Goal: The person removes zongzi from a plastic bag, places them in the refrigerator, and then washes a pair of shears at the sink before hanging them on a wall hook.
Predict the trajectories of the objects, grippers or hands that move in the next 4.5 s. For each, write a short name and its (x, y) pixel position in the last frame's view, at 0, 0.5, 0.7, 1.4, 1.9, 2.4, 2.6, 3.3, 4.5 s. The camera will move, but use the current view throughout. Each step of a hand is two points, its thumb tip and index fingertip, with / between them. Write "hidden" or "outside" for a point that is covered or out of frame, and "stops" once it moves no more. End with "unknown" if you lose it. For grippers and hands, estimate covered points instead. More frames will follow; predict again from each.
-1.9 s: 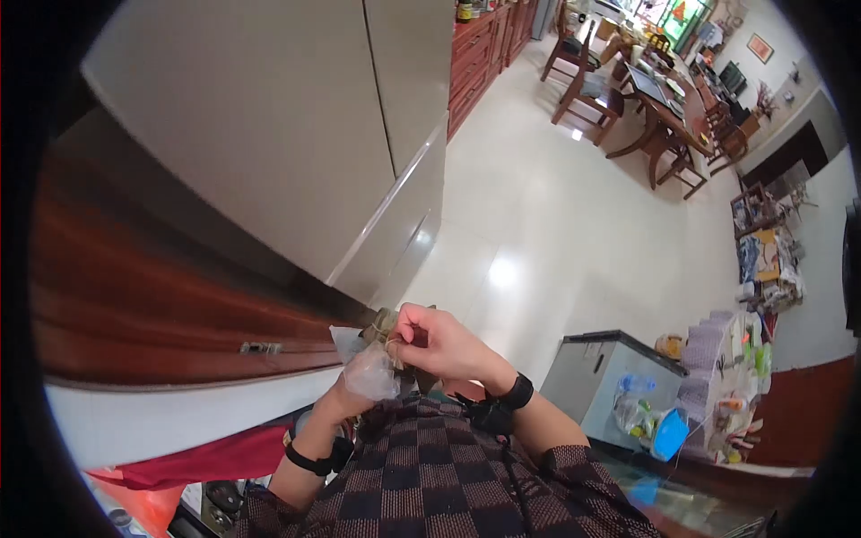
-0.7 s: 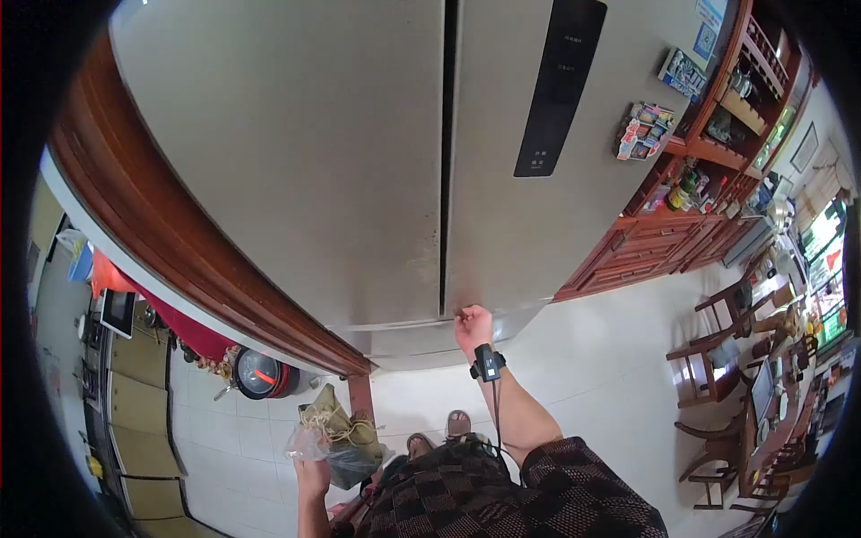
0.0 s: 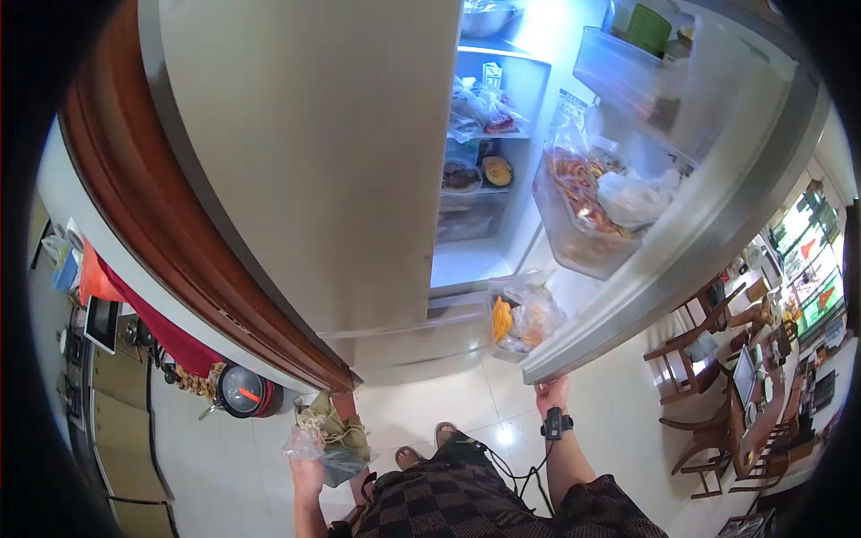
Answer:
string-tied bundle of zongzi: (331, 425) (329, 427) (316, 440) (324, 474) (330, 465) (356, 469) (372, 465) (405, 393) (402, 191)
clear plastic bag of zongzi: (331, 459) (340, 462) (342, 471) (361, 505) (358, 495) (372, 502) (383, 501) (409, 425) (373, 365)
refrigerator door with control panel: (659, 202) (642, 211) stops
plain steel refrigerator door: (309, 161) (309, 161) (309, 161) (307, 184) (317, 185) (254, 253) (195, 281) stops
left hand: (308, 438)/(314, 436) (309, 450)/(315, 446) (307, 463)/(309, 455) (322, 496)/(319, 491) (325, 491)/(324, 485) (353, 496)/(355, 496) (379, 502)/(372, 497) (416, 421)/(416, 412) (359, 355)/(365, 336)
right hand: (560, 365)/(550, 363) (486, 346)/(482, 345) (438, 322)/(444, 318) (408, 325)/(415, 316) (423, 378)/(422, 367) (417, 392)/(424, 377) (423, 412)/(419, 395) (434, 409)/(410, 397) (428, 196)/(423, 189)

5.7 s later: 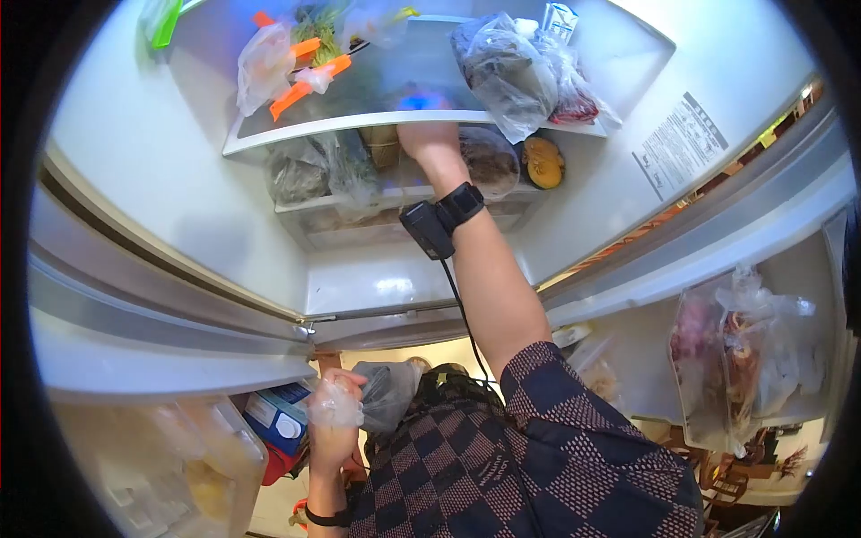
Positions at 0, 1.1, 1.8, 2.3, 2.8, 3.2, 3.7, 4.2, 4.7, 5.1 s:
clear plastic bag of zongzi: (370, 397) (459, 396) (447, 396) (425, 409) (416, 439) (440, 415) (422, 436) (393, 357) (444, 84) (424, 29)
plain steel refrigerator door: (155, 437) (155, 437) (155, 437) (155, 437) (155, 437) (155, 437) (155, 437) (155, 437) (91, 362) (105, 318)
left hand: (353, 384)/(360, 387) (510, 450)/(518, 428) (482, 436)/(483, 426) (435, 454)/(443, 457) (426, 430)/(434, 426) (446, 430)/(443, 424) (443, 439)/(436, 429) (422, 492)/(403, 461) outside/(335, 526) (284, 498)/(254, 477)
right hand: (404, 99)/(406, 98) (474, 369)/(447, 370) (470, 400)/(438, 418) (434, 421)/(418, 394) (467, 435)/(438, 399) (479, 439)/(496, 400) (430, 437)/(421, 414) (440, 375)/(427, 358) (485, 73)/(474, 43) outside

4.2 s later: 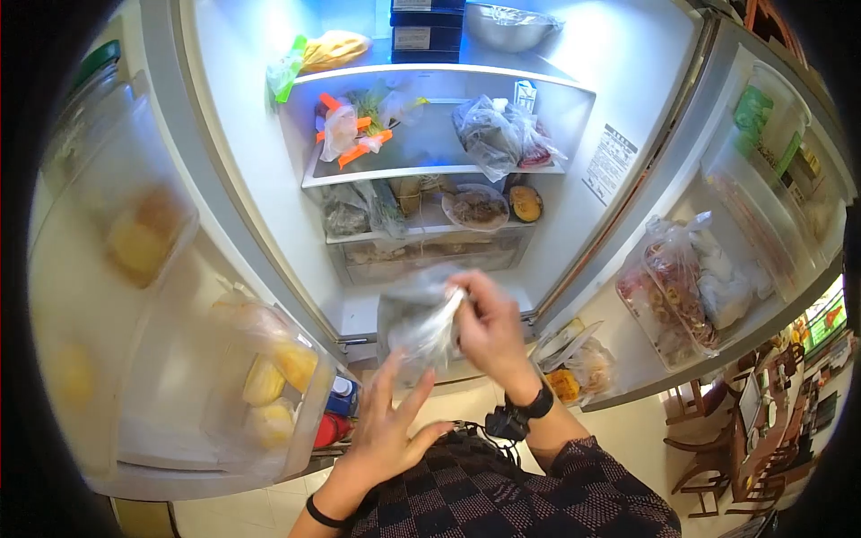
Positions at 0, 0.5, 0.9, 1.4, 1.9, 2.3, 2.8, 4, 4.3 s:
clear plastic bag of zongzi: (421, 320) (448, 149) (434, 113) (436, 119) (440, 125) (440, 125) (440, 125) hidden hidden
plain steel refrigerator door: (175, 309) (164, 303) (165, 298) (160, 292) (180, 278) (200, 310) (344, 178) (382, 255) (382, 255)
left hand: (443, 426)/(429, 372) (359, 510)/(359, 487) (308, 481)/(281, 460) (318, 478)/(290, 451) (336, 481)/(304, 454) (400, 480)/(352, 464) (457, 376)/(427, 360) (268, 473)/(264, 473) (220, 471)/(221, 473)
right hand: (454, 302)/(445, 289) (469, 138)/(463, 122) (427, 91)/(437, 76) (432, 107)/(456, 92) (434, 180)/(451, 140) (539, 390)/(544, 376) (663, 416)/(670, 407) (463, 353)/(470, 333) (396, 367)/(400, 350)

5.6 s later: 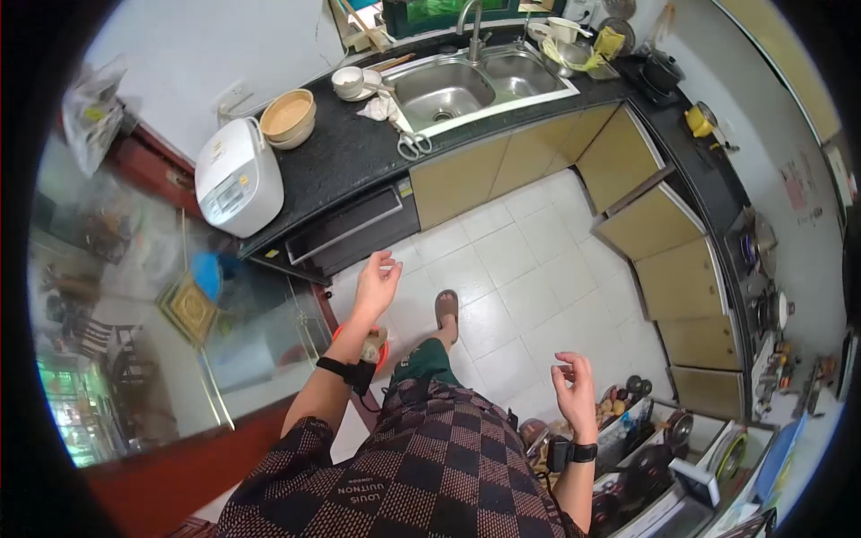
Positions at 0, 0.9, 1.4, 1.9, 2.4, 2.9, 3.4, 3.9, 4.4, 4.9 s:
kitchen shears: (409, 139) (405, 131) (400, 141) (441, 124) (448, 102) (455, 82) (461, 65) (456, 48) (451, 63) (442, 61)
left hand: (401, 263)/(390, 253) (421, 137)/(402, 136) (420, 140)/(398, 150) (435, 107)/(442, 124) (446, 104)/(452, 125) (454, 161)/(450, 173) (446, 59)/(451, 63) (446, 48)/(453, 46) (445, 65)/(454, 62) (442, 58)/(445, 59)
right hand: (557, 370)/(561, 358) (600, 40)/(597, 42) outside outside outside outside outside outside (488, 36)/(494, 39) (517, 18)/(524, 19)

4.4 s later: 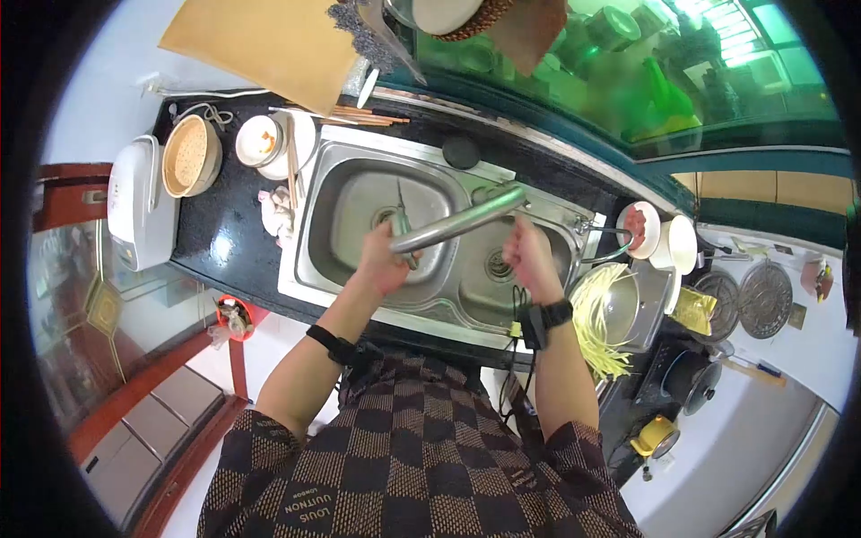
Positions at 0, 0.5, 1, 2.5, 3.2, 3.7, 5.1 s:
kitchen shears: (401, 225) (397, 204) (402, 225) (394, 216) (393, 236) (399, 239) (387, 258)
left hand: (389, 221)/(411, 223) (399, 201)/(411, 198) (407, 196)/(418, 202) (405, 204)/(401, 207) (392, 217)/(395, 222) (392, 217)/(401, 227) (397, 286)/(391, 249)
right hand: (521, 214)/(520, 233) (577, 268)/(575, 290) (601, 441)/(588, 461) outside (540, 309)/(532, 329) (529, 207)/(513, 226) (385, 240)/(379, 247)

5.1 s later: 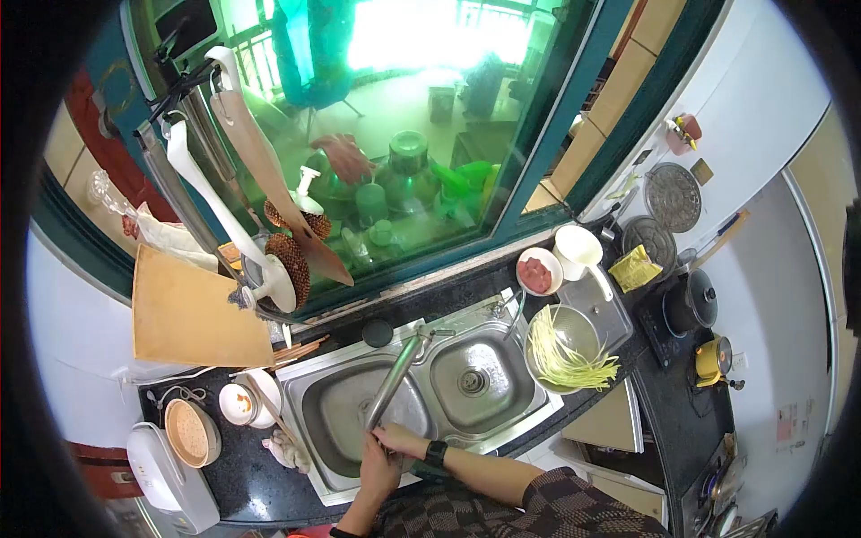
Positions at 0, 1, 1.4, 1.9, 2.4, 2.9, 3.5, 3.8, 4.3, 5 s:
kitchen shears: (378, 436) (362, 441) (363, 441) (358, 435) (358, 434) (349, 427) (371, 448) (370, 433) (375, 451) (371, 419)
left hand: (397, 449)/(375, 428) (373, 453)/(352, 435) (364, 432)/(386, 437) (346, 420)/(363, 421) (354, 411)/(368, 412) (332, 416)/(348, 409) (358, 421)/(375, 423) (375, 429)/(372, 430) (374, 448)/(366, 435) (376, 422)/(376, 417)
right hand: (368, 426)/(370, 433) (365, 449)/(359, 440) (370, 454)/(372, 453) (375, 451)/(362, 435) (378, 447)/(379, 436) (370, 425)/(371, 435) (365, 427)/(366, 440) (365, 411)/(361, 421) (361, 404)/(352, 413) (370, 407)/(366, 419)

